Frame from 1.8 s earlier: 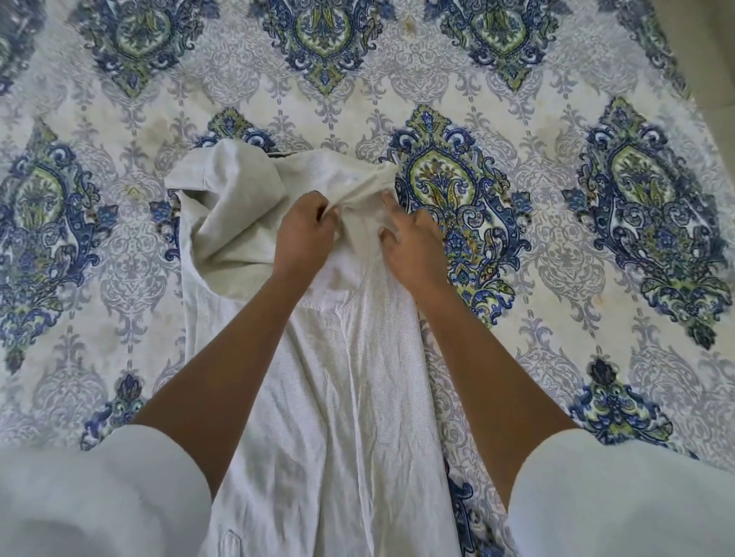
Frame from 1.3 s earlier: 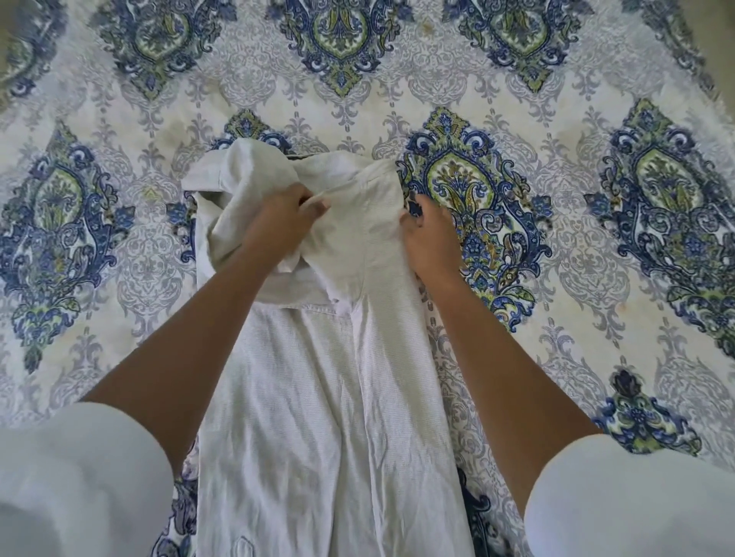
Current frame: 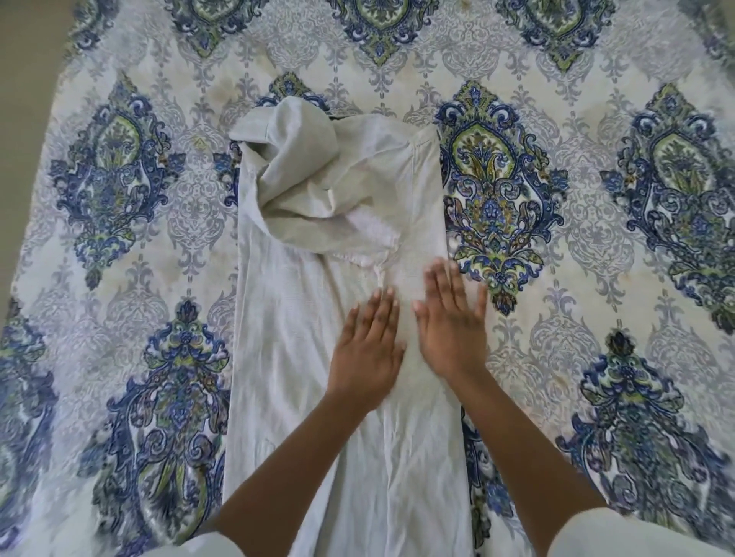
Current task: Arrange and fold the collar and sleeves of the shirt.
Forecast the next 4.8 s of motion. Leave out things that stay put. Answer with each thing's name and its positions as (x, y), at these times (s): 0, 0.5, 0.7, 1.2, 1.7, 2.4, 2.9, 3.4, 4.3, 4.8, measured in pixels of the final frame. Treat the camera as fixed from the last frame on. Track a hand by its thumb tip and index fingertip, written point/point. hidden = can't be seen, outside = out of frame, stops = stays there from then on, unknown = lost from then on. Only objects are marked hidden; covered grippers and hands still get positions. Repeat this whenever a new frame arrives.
off-white long-sleeved button shirt: (347, 339) (347, 341) (346, 319) (345, 308) (320, 311) outside (357, 401) (355, 379) (346, 336) (344, 350)
left hand: (400, 340)/(391, 301) (309, 250)/(307, 230) (272, 182)/(241, 157) (291, 231)/(304, 215) (314, 128)/(314, 115) (352, 427)/(376, 435) (397, 406)/(398, 409) (350, 290)/(350, 284) outside outside
right hand: (417, 302)/(428, 270) (381, 250)/(376, 235) (352, 193)/(339, 182) (304, 144)/(319, 135) (341, 230)/(327, 220) outside outside outside outside outside

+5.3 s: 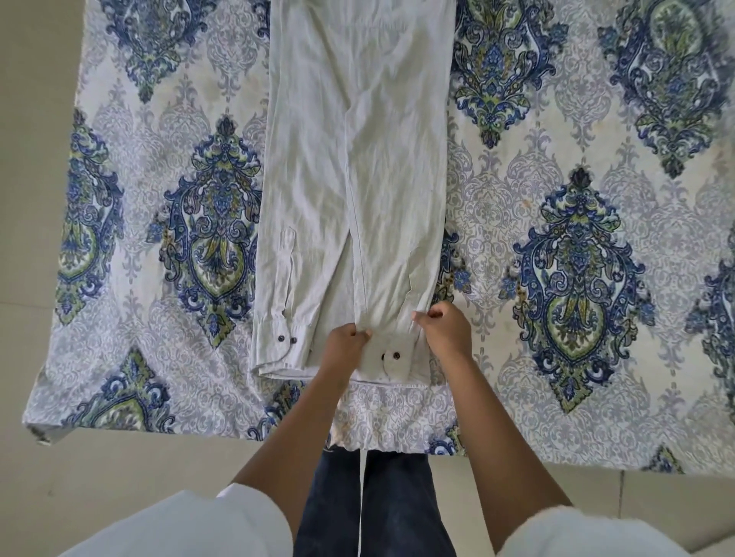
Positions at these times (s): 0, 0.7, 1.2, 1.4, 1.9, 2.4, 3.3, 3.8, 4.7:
off-white long-sleeved button shirt: (354, 167) (356, 170) (358, 177) (357, 175) (354, 170) (351, 156) (352, 159) (354, 134) (359, 140)
left hand: (368, 330)/(366, 339) (360, 277)/(345, 270) (372, 109)/(357, 97) (371, 86)/(362, 100) (369, 78)/(363, 84) (399, 86)/(390, 59) (394, 105)/(381, 80) outside outside
right hand: (416, 312)/(425, 318) (435, 244)/(442, 249) (431, 122)/(433, 108) (434, 55)/(444, 31) (418, 1)/outside outside (400, 32)/(420, 4) (292, 65)/(303, 49) (292, 60)/(299, 31)

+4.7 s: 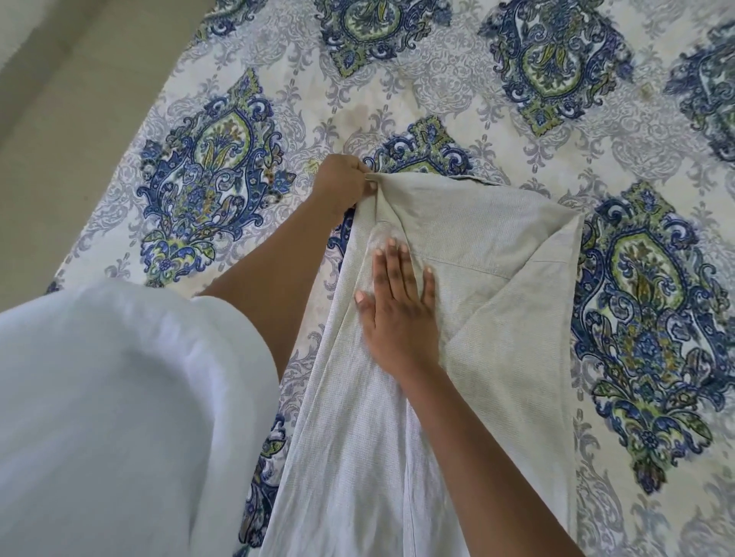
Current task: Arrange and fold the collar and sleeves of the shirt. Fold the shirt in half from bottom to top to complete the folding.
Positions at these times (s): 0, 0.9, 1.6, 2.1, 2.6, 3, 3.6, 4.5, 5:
off-white long-sleeved button shirt: (436, 408) (418, 425) (423, 438) stops
left hand: (371, 191)/(372, 181) (385, 229)/(362, 213) (396, 272)/(368, 224) (392, 385)/(376, 340) (382, 387)/(364, 337) (380, 501)/(368, 439) outside outside outside
right hand: (365, 290)/(382, 249) (535, 273)/(547, 259) (514, 292)/(540, 260) (363, 297)/(358, 259) (382, 255)/(396, 218) (465, 473)/(493, 427) outside outside outside

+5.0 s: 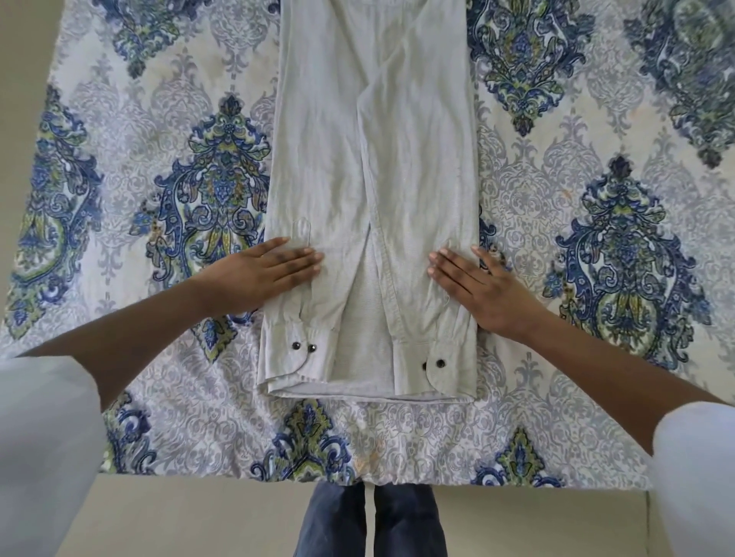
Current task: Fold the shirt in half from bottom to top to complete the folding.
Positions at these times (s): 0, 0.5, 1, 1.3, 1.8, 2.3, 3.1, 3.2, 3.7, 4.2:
off-white long-sleeved button shirt: (373, 167) (375, 155) (378, 103) (380, 101) (378, 100) (376, 88) (376, 88) (376, 88) (376, 88) (375, 77)
left hand: (264, 279)/(317, 260) (303, 246)/(321, 237) (311, 165)/(313, 181) (311, 116)/(310, 123) (288, 97)/(289, 103) (344, 126)/(338, 88) (286, 121)/(317, 100) (291, 121)/(320, 100) (280, 119)/(308, 94) (274, 197)/(269, 196)
right hand: (470, 282)/(437, 260) (456, 265)/(422, 254) (446, 182)/(436, 190) (454, 118)/(455, 128) (449, 105)/(450, 107) (420, 125)/(431, 97) (469, 126)/(440, 108) (465, 126)/(436, 104) (481, 125)/(447, 107) (470, 192)/(482, 192)

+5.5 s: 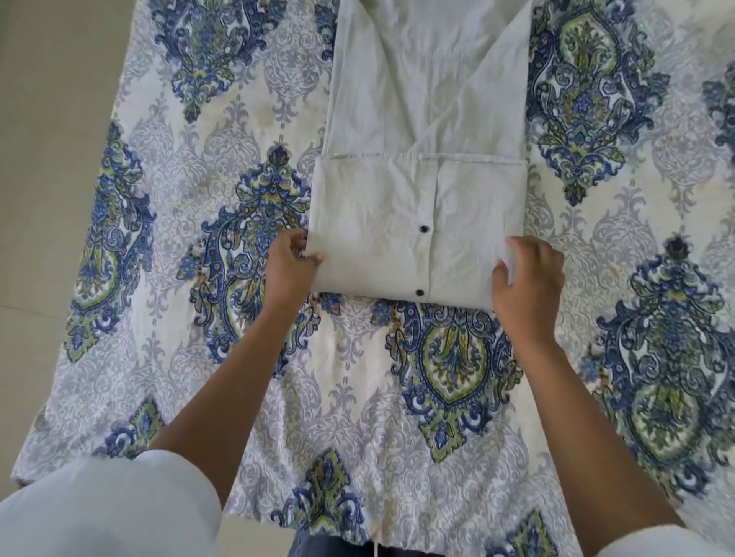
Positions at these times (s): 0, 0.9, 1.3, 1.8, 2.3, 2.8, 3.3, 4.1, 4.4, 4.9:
off-white long-sleeved button shirt: (423, 155) (425, 151) (427, 145) (427, 145) (427, 145) (436, 57) (434, 61) stops
left hand: (318, 248)/(304, 231) (320, 164)/(321, 166) (414, 217)/(409, 174) (312, 192)/(357, 157) (339, 171)/(379, 161) (361, 76)/(358, 95) (353, 68)/(343, 94) (400, 8)/outside (402, 33)/outside (348, 107)/(339, 68)
right hand: (502, 262)/(512, 241) (514, 177)/(511, 158) (428, 215)/(439, 182) (527, 204)/(507, 163) (506, 183)/(473, 159) (507, 115)/(502, 107) (508, 110)/(504, 114) (507, 16)/outside (457, 28)/outside (494, 101)/(523, 79)

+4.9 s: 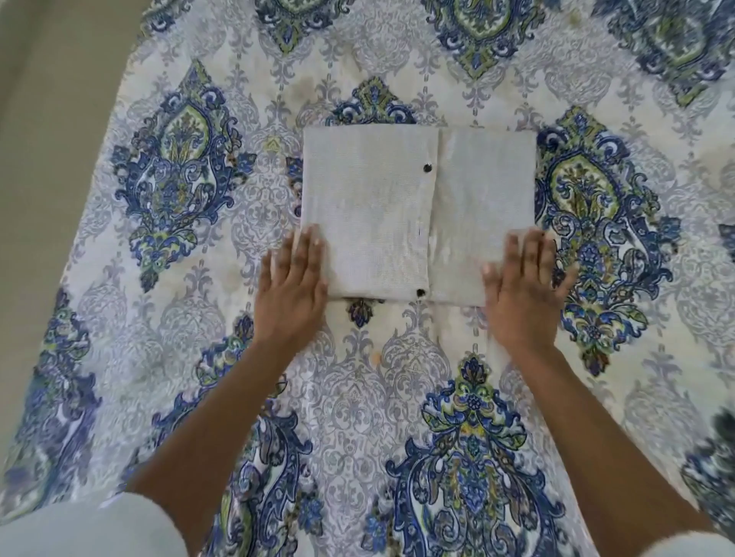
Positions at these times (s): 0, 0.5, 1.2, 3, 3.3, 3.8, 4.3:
off-white long-sleeved button shirt: (418, 215) (418, 215) (418, 215) (468, 455) (455, 435) (458, 438) outside
left hand: (324, 273)/(313, 231) (401, 278)/(400, 232) (314, 220)/(275, 192) (301, 439)/(336, 451) (347, 406)/(336, 418) (326, 404)/(332, 418) (424, 544)/outside
right hand: (490, 261)/(519, 230) (442, 274)/(452, 232) (498, 225)/(529, 204) (391, 523)/(384, 476) (554, 381)/(580, 356) (554, 390)/(553, 376) outside

